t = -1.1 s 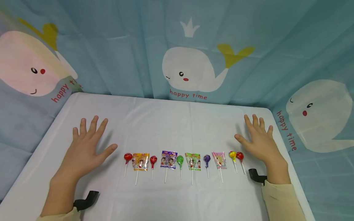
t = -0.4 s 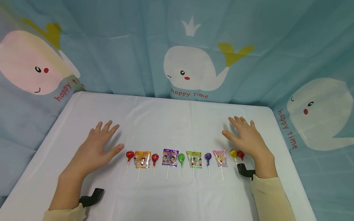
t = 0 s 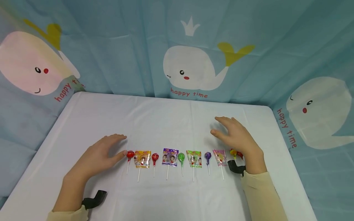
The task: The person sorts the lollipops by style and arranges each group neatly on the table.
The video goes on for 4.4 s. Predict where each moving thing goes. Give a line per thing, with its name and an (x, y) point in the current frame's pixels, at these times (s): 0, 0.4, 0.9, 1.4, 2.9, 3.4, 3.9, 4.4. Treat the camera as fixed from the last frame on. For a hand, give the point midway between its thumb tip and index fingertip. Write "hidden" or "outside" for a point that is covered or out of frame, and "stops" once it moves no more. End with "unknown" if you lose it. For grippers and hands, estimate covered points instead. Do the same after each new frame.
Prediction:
flat lollipop in orange wrapper: (142, 160) (142, 160) (142, 160) (142, 159) (141, 154) (138, 140) (134, 129) (136, 126)
left hand: (121, 147) (127, 153) (134, 160) (136, 163) (136, 158) (133, 144) (130, 133) (132, 129)
right hand: (211, 126) (192, 131) (175, 146) (166, 159) (165, 163) (164, 162) stops

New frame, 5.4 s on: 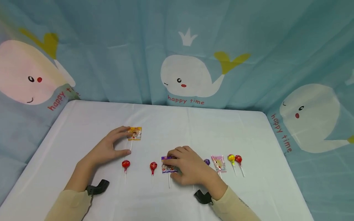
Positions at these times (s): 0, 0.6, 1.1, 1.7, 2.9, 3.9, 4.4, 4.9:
flat lollipop in purple wrapper: (169, 165) (169, 165) (169, 163) (168, 161) (160, 137) (150, 131) (148, 131) (147, 133)
right hand: (163, 170) (161, 178) (162, 176) (161, 172) (152, 147) (142, 140) (139, 139) (138, 141)

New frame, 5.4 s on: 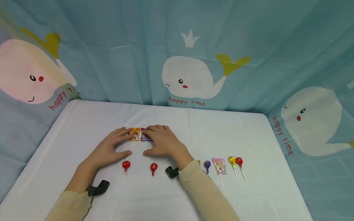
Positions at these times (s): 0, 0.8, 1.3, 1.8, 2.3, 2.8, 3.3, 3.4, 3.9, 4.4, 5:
right hand: (138, 143) (139, 143) (143, 145) (152, 147) (162, 151) (174, 157) (182, 164) (182, 165) (184, 171) (186, 178) (187, 178)

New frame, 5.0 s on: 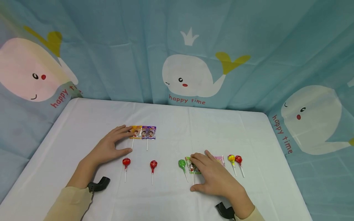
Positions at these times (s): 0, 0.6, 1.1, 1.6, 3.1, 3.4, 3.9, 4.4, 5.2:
flat lollipop in green wrapper: (194, 166) (194, 164) (194, 164) (194, 164) (187, 153) (184, 149) (181, 147) (175, 143) (168, 136)
right hand: (186, 176) (186, 173) (187, 174) (187, 173) (182, 162) (179, 158) (175, 155) (169, 151) (161, 144)

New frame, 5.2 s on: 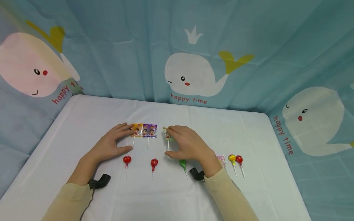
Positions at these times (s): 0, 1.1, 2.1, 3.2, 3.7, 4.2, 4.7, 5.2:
right hand: (162, 143) (156, 139) (154, 139) (155, 140) (158, 141) (160, 143) (167, 150) (176, 154)

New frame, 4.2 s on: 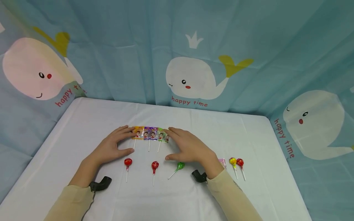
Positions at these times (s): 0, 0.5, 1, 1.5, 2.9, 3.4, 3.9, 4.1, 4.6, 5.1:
right hand: (161, 145) (167, 152) (177, 156) (187, 157) (204, 168) (210, 171) (213, 174) stops

